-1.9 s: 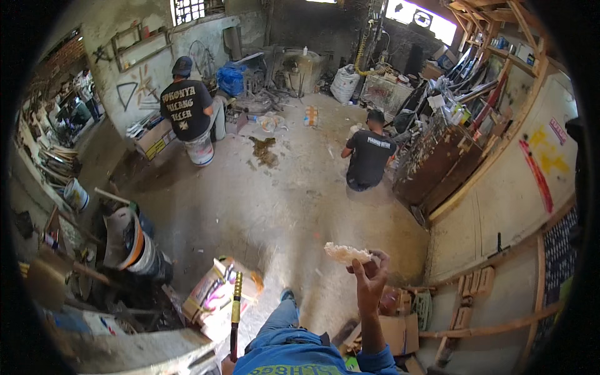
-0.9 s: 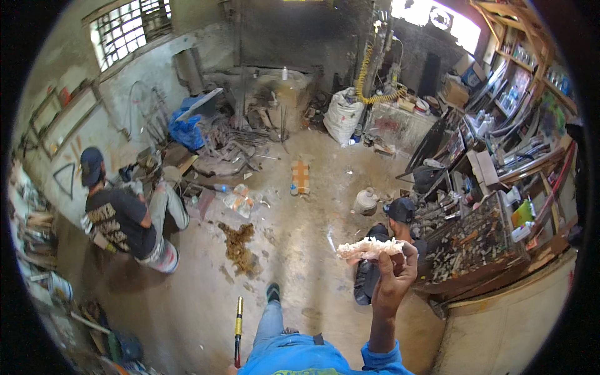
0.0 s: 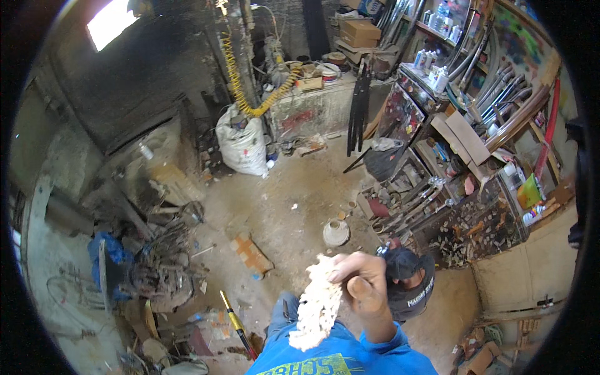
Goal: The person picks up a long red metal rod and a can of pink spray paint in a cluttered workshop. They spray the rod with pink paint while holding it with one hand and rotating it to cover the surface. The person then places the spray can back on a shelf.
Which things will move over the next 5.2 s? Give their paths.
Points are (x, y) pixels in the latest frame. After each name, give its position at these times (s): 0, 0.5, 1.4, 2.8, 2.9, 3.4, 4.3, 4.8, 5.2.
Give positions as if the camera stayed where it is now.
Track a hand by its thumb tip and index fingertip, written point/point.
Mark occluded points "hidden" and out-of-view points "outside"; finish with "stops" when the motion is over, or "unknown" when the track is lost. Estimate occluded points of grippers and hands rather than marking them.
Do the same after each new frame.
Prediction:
long red scabbard-like rod with gold end: (247, 343) (221, 238) (275, 135) (310, 84) (311, 82) (314, 80) (309, 83) (306, 77) (313, 70)
white puffed cracker: (318, 302) (275, 101) (348, 51) (341, 21) (340, 19) (333, 13) hidden hidden hidden
left hand: (262, 346)/(259, 349) (226, 250)/(221, 251) (266, 137)/(267, 134) (309, 87)/(307, 88) (312, 85)/(309, 86) (319, 83)/(316, 83) (314, 87)/(312, 86) (312, 82)/(309, 81) (318, 76)/(317, 74)
right hand: (348, 285)/(329, 275) (280, 101)/(274, 99) (355, 50)/(352, 50) (345, 18)/(346, 23) (344, 16)/(346, 21) (339, 10)/(346, 11) outside (326, 6)/(330, 4) (344, 7)/(346, 6)

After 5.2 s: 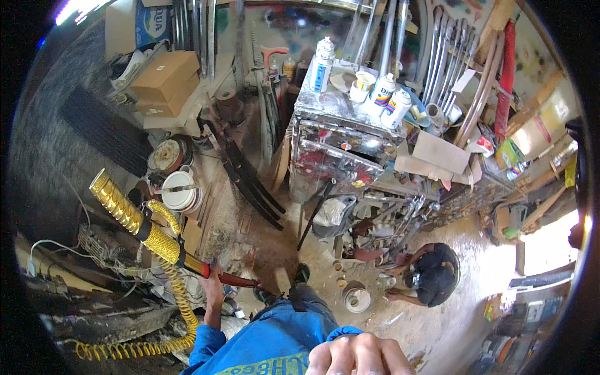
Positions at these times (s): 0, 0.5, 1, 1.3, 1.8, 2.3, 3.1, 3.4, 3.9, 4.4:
long red scabbard-like rod with gold end: (200, 267) (216, 272) (222, 278) (226, 306) (236, 340) (229, 345) (237, 341) (231, 328) (139, 172) (133, 173)
white puffed cracker: hidden hidden (380, 316) (301, 270) (260, 344) outside outside outside outside outside
left hand: (216, 267)/(212, 267) (229, 264)/(228, 271) (233, 269)/(234, 280) (237, 302)/(230, 304) (246, 344)/(245, 346) (241, 346)/(240, 349) (248, 346)/(246, 347) (243, 333)/(238, 328) (153, 180)/(152, 178) (134, 173)/(136, 165)
right hand: outside outside/(442, 374) (348, 348)/(324, 349) (300, 293)/(297, 259) (259, 353)/(253, 338) outside outside outside/(264, 369) outside/(146, 374) unknown

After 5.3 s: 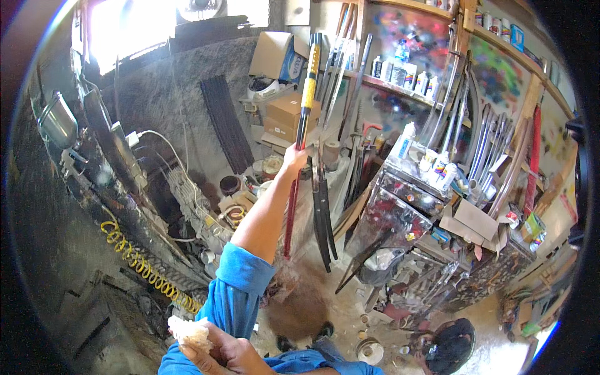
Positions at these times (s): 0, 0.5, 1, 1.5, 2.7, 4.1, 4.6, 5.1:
long red scabbard-like rod with gold end: (300, 145) (314, 198) (299, 248) (359, 258) (356, 243) (299, 232) (296, 235) (288, 240)
white puffed cracker: (189, 332) (387, 210) (351, 242) hidden hidden outside outside (331, 269)
left hand: (310, 148)/(307, 151) (331, 202)/(328, 206) (316, 246)/(311, 251) (396, 274)/(386, 263) (390, 262)/(390, 245) (311, 232)/(287, 178) (308, 238)/(283, 183) (297, 242)/(276, 203)
right hand: (184, 340)/(180, 321) (377, 221)/(368, 209) (346, 251)/(345, 242) (374, 147)/(375, 148) (426, 60)/(422, 65) outside outside/(290, 353) (325, 284)/(355, 263)

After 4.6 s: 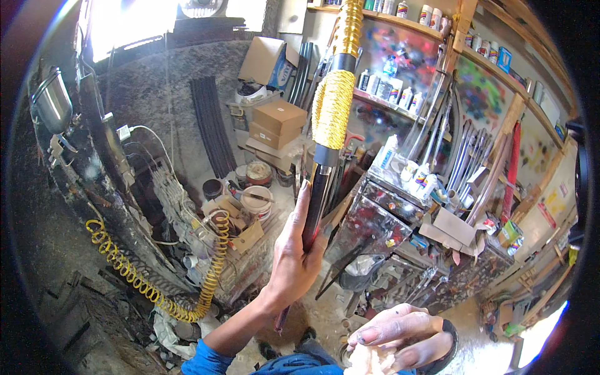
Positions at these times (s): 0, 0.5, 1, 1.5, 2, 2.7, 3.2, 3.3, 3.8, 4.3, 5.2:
long red scabbard-like rod with gold end: (308, 234) (292, 241) (280, 266) (279, 283) (282, 291) (277, 280) (282, 273) (281, 272) (279, 267) (286, 274) (266, 299)
white puffed cracker: (370, 360) (349, 263) (368, 293) (379, 358) hidden hidden hidden hidden hidden hidden hidden
left hand: (318, 238)/(298, 185) (300, 244)/(282, 205) (286, 269)/(273, 238) (290, 287)/(277, 260) (287, 295)/(278, 269) (282, 288)/(270, 261) (286, 283)/(276, 258) (286, 282)/(275, 256) (285, 274)/(271, 243) (268, 309)/(282, 285) (248, 344)/(250, 343)
right hand: (372, 369)/(339, 338) (344, 278)/(371, 256) (371, 318)/(396, 294) (406, 358)/(407, 349) outside outside outside outside (292, 304)/(302, 277) (274, 279)/(274, 274) (272, 278)/(276, 276)

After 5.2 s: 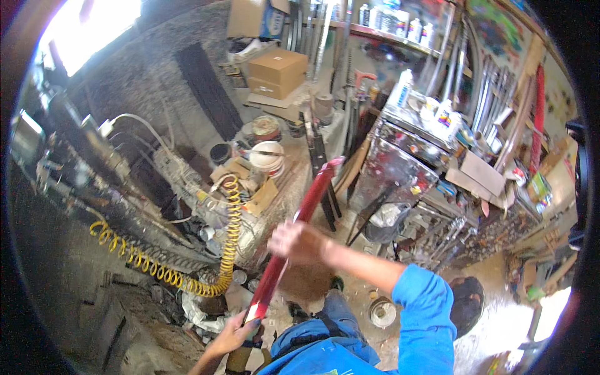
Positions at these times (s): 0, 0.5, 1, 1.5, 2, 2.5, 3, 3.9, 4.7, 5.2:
long red scabbard-like rod with gold end: (274, 272) (276, 227) (291, 144) (297, 114) (281, 141) (286, 154) (273, 138) (289, 125) (205, 203) (199, 309)
white Diton spray can with rainbow label: hidden hidden (405, 87) (405, 87) (405, 88) (409, 87) (419, 95) (414, 96) stops
left hand: (258, 323)/(262, 320) (284, 278)/(260, 264) (307, 194)/(303, 189) (345, 128)/(339, 132) (337, 159)/(333, 159) (328, 153)/(323, 155) (319, 158)/(315, 158) (327, 151)/(322, 152) (255, 212)/(254, 216) (252, 275)/(251, 283)
right hand: (277, 248)/(281, 245) (309, 172)/(312, 173) (367, 108)/(361, 101) (440, 82)/(439, 73) (413, 82)/(410, 79) (417, 79)/(415, 78) (426, 88)/(422, 87) (443, 120)/(443, 106) (460, 131)/(457, 124) (432, 159)/(427, 146)

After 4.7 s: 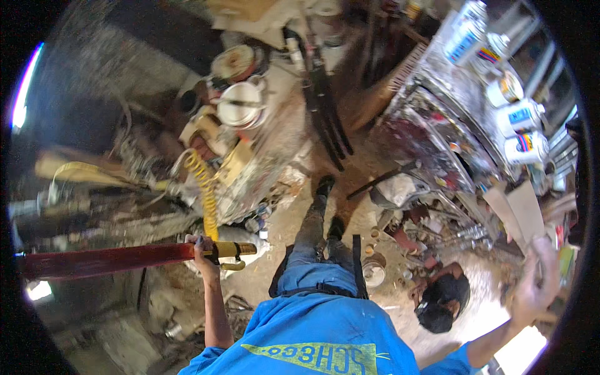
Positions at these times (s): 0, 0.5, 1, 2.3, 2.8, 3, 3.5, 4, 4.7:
long red scabbard-like rod with gold end: (141, 257) (162, 344) (165, 339) (219, 343) (254, 372) outside outside (161, 360) (138, 352)
white spray can with rainbow label: (174, 331) (174, 331) (174, 331) (174, 331) (164, 324) (167, 321) (160, 333) (161, 355) (153, 363)
left hand: (197, 240)/(198, 242) (197, 312)/(198, 317) (196, 318)/(198, 321) (227, 363)/(226, 361) (260, 368)/(264, 368) (265, 367)/(269, 367) (235, 371)/(236, 373) (175, 360)/(174, 357) (157, 351)/(156, 348)
right hand: (533, 251)/(538, 240) (462, 248)/(470, 223) (340, 291)/(344, 275) (277, 311)/(282, 304) (165, 329)/(159, 319) (168, 326)/(161, 318) (161, 334)/(149, 325) (147, 350)/(134, 335) (140, 359)/(125, 344)

